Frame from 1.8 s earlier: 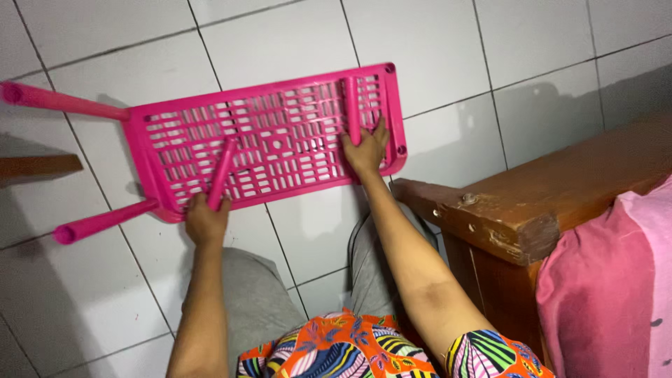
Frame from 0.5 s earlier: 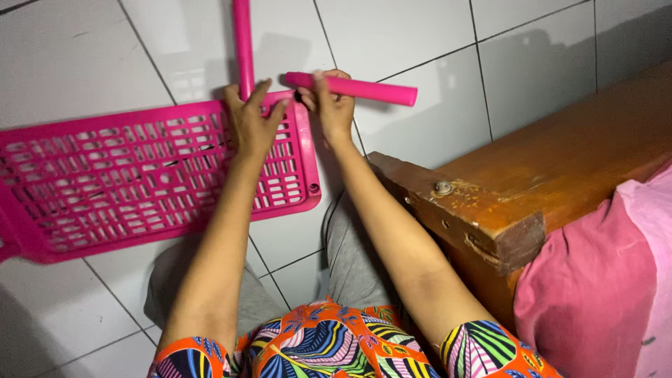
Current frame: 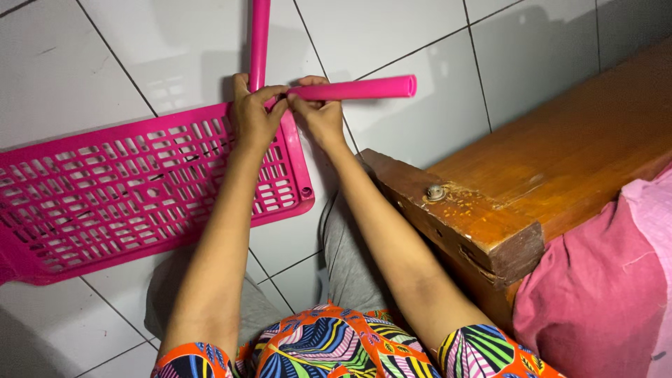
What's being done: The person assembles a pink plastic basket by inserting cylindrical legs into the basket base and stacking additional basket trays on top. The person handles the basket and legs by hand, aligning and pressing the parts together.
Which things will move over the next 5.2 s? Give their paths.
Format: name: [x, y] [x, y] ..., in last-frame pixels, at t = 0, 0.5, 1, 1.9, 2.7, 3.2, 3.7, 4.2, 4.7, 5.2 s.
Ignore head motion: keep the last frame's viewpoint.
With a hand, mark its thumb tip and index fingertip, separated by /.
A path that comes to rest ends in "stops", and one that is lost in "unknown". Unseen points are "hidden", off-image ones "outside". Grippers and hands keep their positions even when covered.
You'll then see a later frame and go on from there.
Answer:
pink slotted base tray: [152, 192] [158, 181] [162, 180] [164, 181] [163, 180] [167, 170] [172, 150] [167, 139] [161, 131] [163, 131]
pink cylindrical leg: [352, 89] [363, 72] [332, 84] [293, 93] [294, 89] [295, 52] [291, 8] stops
pink cylindrical leg: [258, 44] [237, 39] [241, 44] [244, 46] [242, 44] [240, 68] [323, 127] [354, 108] [357, 96] [340, 105]
left hand: [287, 103]/[282, 87] [284, 115]/[261, 80] [286, 116]/[266, 82] [286, 115]/[270, 82] [288, 115]/[268, 83] [270, 115]/[233, 84] [292, 161]/[296, 156] [311, 149]/[297, 114] [301, 146]/[289, 100] [301, 146]/[289, 99]
right hand: [292, 97]/[300, 84] [292, 95]/[299, 79] [286, 96]/[292, 85] [295, 99]/[293, 83] [290, 101]/[296, 91] [285, 70]/[297, 59] [288, 163]/[279, 156] [305, 110]/[316, 100] [309, 107]/[315, 97] [305, 113]/[309, 103]

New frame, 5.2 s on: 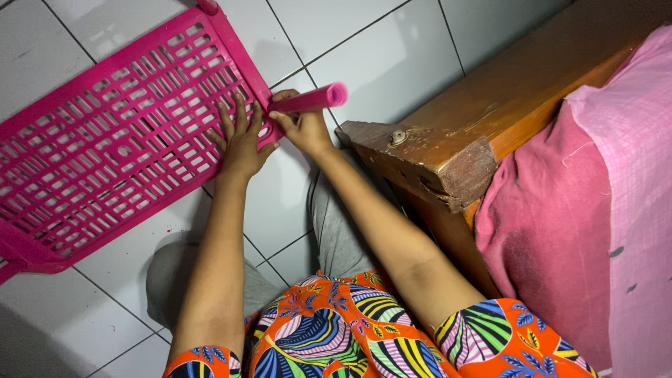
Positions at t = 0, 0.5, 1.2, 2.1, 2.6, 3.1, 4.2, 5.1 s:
pink slotted base tray: [127, 151] [128, 151] [124, 151] [122, 154] [154, 140] [159, 216] stops
pink cylindrical leg: [307, 101] [273, 109] [275, 114] [282, 119] [313, 96] [318, 117] stops
left hand: [277, 149]/[258, 103] [278, 151]/[266, 107] [278, 152]/[264, 105] [278, 154]/[270, 112] [275, 163]/[269, 138] [329, 183]/[328, 148] outside unknown
right hand: [272, 114]/[275, 104] [277, 117]/[272, 101] [275, 119]/[270, 103] [277, 121]/[272, 108] [291, 123]/[310, 99] [326, 214]/[331, 157] outside outside

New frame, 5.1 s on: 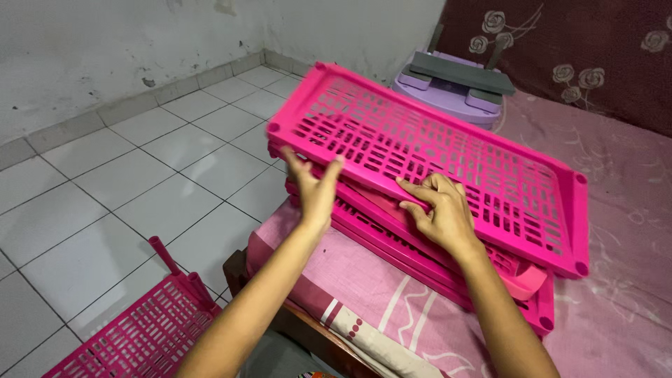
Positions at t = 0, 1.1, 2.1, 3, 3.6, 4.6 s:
pink slotted shelf tray: [430, 163] outside outside outside outside outside
left hand: [342, 158]/[284, 144] [15, 313]/[1, 285] outside outside outside [135, 306]/[147, 292]
right hand: [402, 208]/[401, 180] [174, 223]/[171, 202] [207, 274]/[194, 283] [183, 286]/[176, 287] [156, 292]/[160, 276] [161, 308]/[161, 287]

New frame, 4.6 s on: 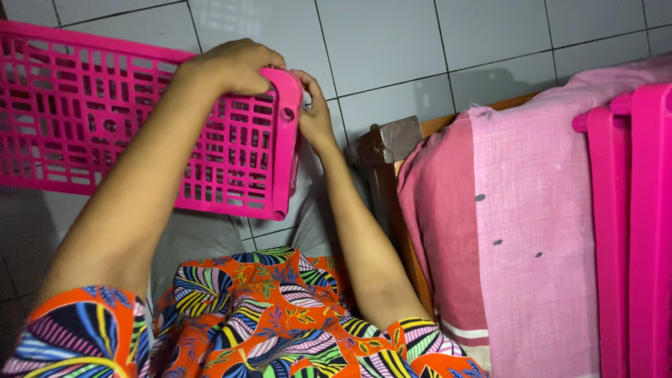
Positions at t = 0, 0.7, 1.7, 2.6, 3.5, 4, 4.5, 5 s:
pink slotted base tray: [200, 158] [200, 158] [261, 202] [275, 201] [286, 195] [289, 194] stops
pink cylindrical leg: hidden [297, 111] [280, 133] [290, 133] [307, 129] [313, 130] stops
pink slotted shelf tray: [109, 124] [121, 147] [101, 170] [109, 159] [112, 137] [116, 133] [115, 144] [117, 142]
left hand: [260, 91]/[278, 77] [255, 76]/[250, 78] [237, 44]/[218, 70] [266, 40]/[253, 72] [287, 35]/[280, 61] [291, 30]/[286, 62] [310, 135]/[281, 75] [306, 113]/[288, 74]
right hand: [283, 103]/[293, 74] [276, 114]/[282, 87] [249, 133]/[250, 99] [265, 133]/[267, 107] [285, 128]/[290, 100] [291, 125]/[292, 97] [300, 127]/[299, 94] [297, 124]/[294, 95]

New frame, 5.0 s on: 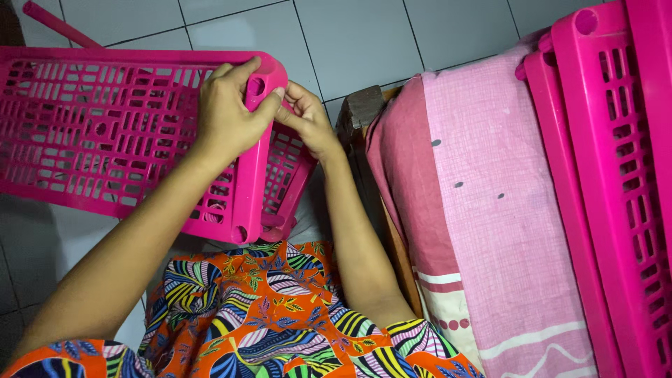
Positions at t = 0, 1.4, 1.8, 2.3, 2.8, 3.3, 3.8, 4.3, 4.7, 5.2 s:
pink slotted base tray: [279, 178] [264, 173] [264, 174] [261, 176] [275, 174] [287, 153] [277, 166] stops
pink cylindrical leg: [290, 110] [276, 106] [277, 105] [275, 110] [298, 107] [307, 131] stops
pink cylindrical leg: [271, 222] [271, 222] [271, 222] [271, 222] [271, 222] [275, 214] [262, 220] [258, 224] stops
pink slotted shelf tray: [105, 129] [165, 143] [167, 141] [162, 145] [184, 133] [196, 128] [192, 145] [192, 154] [193, 147] [195, 139]
left hand: [275, 93]/[256, 60] [251, 83]/[254, 78] [253, 85]/[258, 80] [255, 90]/[257, 85] [275, 82]/[261, 62] [272, 221]/[262, 186] [248, 230]/[242, 207] [236, 227]/[236, 203] [233, 220]/[238, 199] [230, 214]/[231, 185]
right hand: [272, 109]/[267, 84] [258, 109]/[263, 87] [257, 107]/[259, 84] [259, 116]/[260, 92] [280, 107]/[298, 73] [262, 196]/[252, 183] [245, 216]/[238, 188] [245, 213]/[235, 192] [241, 216]/[233, 195] [241, 213]/[234, 188]

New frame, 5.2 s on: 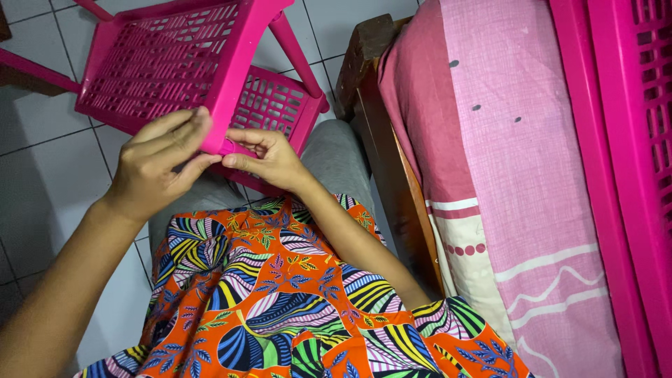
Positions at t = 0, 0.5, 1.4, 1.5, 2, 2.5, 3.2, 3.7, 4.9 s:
pink slotted base tray: [265, 107] [267, 112] [262, 108] [262, 106] [248, 94] [184, 43] [180, 33] [158, 32] [185, 34]
pink cylindrical leg: [242, 153] [244, 154] [239, 152] [240, 145] [226, 134] [250, 66] [259, 67] [258, 68] [319, 22]
pink slotted shelf tray: [166, 63] [166, 69] [156, 55] [157, 55] [149, 49] outside outside outside outside
left hand: [215, 157]/[212, 119] [223, 161]/[221, 120] [226, 144]/[207, 104] [232, 137]/[212, 98] [196, 138]/[185, 110] [234, 69]/[228, 50] [246, 66]/[242, 60] [253, 62]/[247, 43] [35, 65]/outside
right hand: [228, 161]/[220, 135] [239, 160]/[228, 138] [231, 154]/[226, 127] [233, 150]/[231, 122] [218, 143]/[212, 118] [244, 74]/[244, 48] [252, 72]/[251, 48] [254, 66]/[254, 43] [207, 39]/[215, 48]

